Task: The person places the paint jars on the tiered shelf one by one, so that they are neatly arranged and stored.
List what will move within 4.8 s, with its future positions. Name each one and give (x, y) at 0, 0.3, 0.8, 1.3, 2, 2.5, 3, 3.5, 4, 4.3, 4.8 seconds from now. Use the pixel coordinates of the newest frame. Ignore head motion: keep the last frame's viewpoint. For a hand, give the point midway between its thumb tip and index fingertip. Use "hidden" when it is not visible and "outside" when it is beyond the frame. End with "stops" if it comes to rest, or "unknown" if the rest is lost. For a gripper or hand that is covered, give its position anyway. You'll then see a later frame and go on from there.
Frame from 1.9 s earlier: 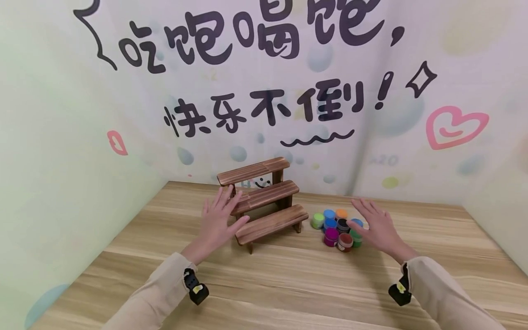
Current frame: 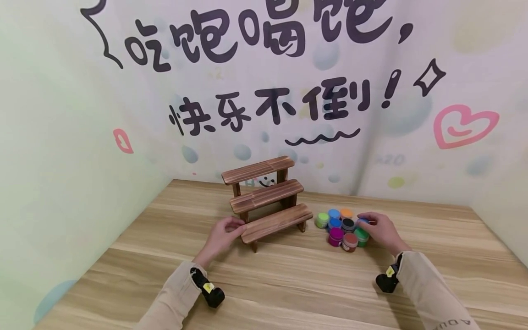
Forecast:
light blue paint jar: (363, 223) (366, 223) (366, 224) (367, 226) (369, 211) (332, 200) (279, 192) (248, 175) (238, 171) stops
right hand: (356, 219) (359, 218) (361, 219) (364, 223) (365, 208) (329, 198) (276, 190) (244, 174) (235, 167) stops

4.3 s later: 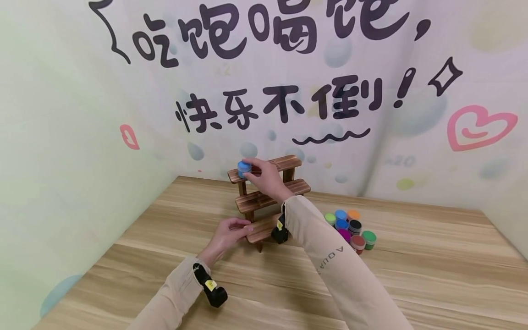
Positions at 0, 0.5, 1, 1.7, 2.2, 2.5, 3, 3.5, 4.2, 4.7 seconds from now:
dark green paint jar: (369, 240) (369, 240) (369, 240) (369, 240) (369, 240) (369, 240) (369, 240) (369, 240) (372, 241) (378, 231)
right hand: (242, 168) (243, 168) (247, 167) (285, 178) (333, 197) (353, 212) (369, 231) (365, 235) (367, 238) (373, 228)

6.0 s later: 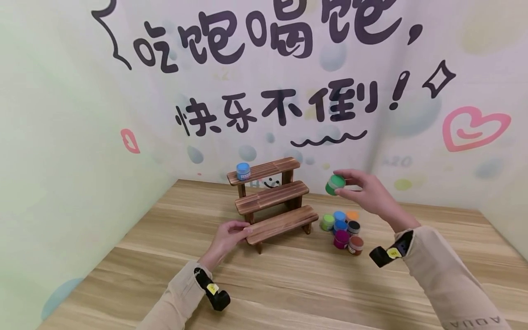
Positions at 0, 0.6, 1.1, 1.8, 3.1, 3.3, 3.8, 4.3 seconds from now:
dark green paint jar: (336, 184) (293, 171) (273, 166) (266, 166) stops
right hand: (332, 182) (291, 168) (270, 163) (264, 162) (267, 163) (271, 161) (288, 163) (313, 182)

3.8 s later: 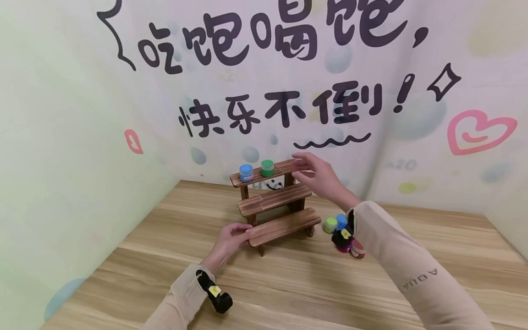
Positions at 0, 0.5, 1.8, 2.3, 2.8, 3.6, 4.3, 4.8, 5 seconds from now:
reddish-brown paint jar: (357, 251) (357, 251) (359, 248) (361, 248) (362, 247) (359, 236) (326, 211) (306, 187) (302, 177)
right hand: (291, 165) (317, 184) (357, 243) (356, 246) (357, 245) (354, 234) (321, 209) (303, 185) (298, 175)

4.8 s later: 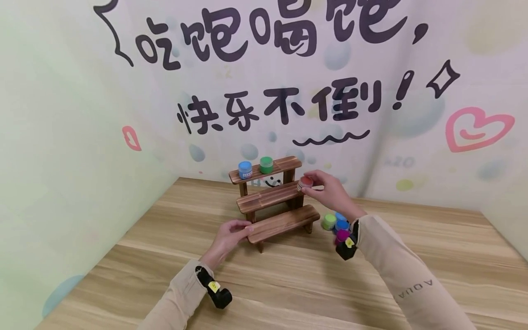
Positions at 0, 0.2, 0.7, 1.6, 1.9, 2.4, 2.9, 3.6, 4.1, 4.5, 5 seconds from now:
reddish-brown paint jar: (305, 184) (301, 174) (293, 160) (288, 160) stops
right hand: (302, 182) (297, 172) (290, 158) (288, 157) (287, 157) (288, 157) (297, 155) (324, 169) (357, 198) (358, 217) (356, 222)

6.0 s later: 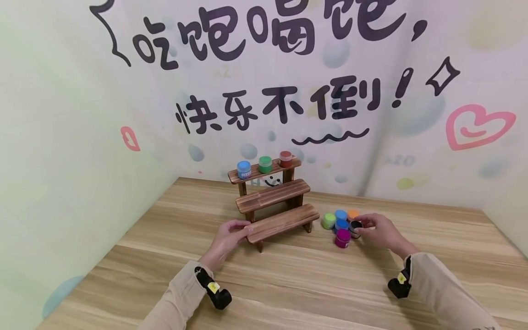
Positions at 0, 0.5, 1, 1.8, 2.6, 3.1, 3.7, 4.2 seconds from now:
black paint jar: (356, 228) (357, 234) (358, 233) (351, 215) (292, 206) (265, 200) (255, 197) (254, 198)
right hand: (353, 225) (355, 229) (354, 231) (348, 212) (289, 205) (262, 198) (252, 194) (251, 195)

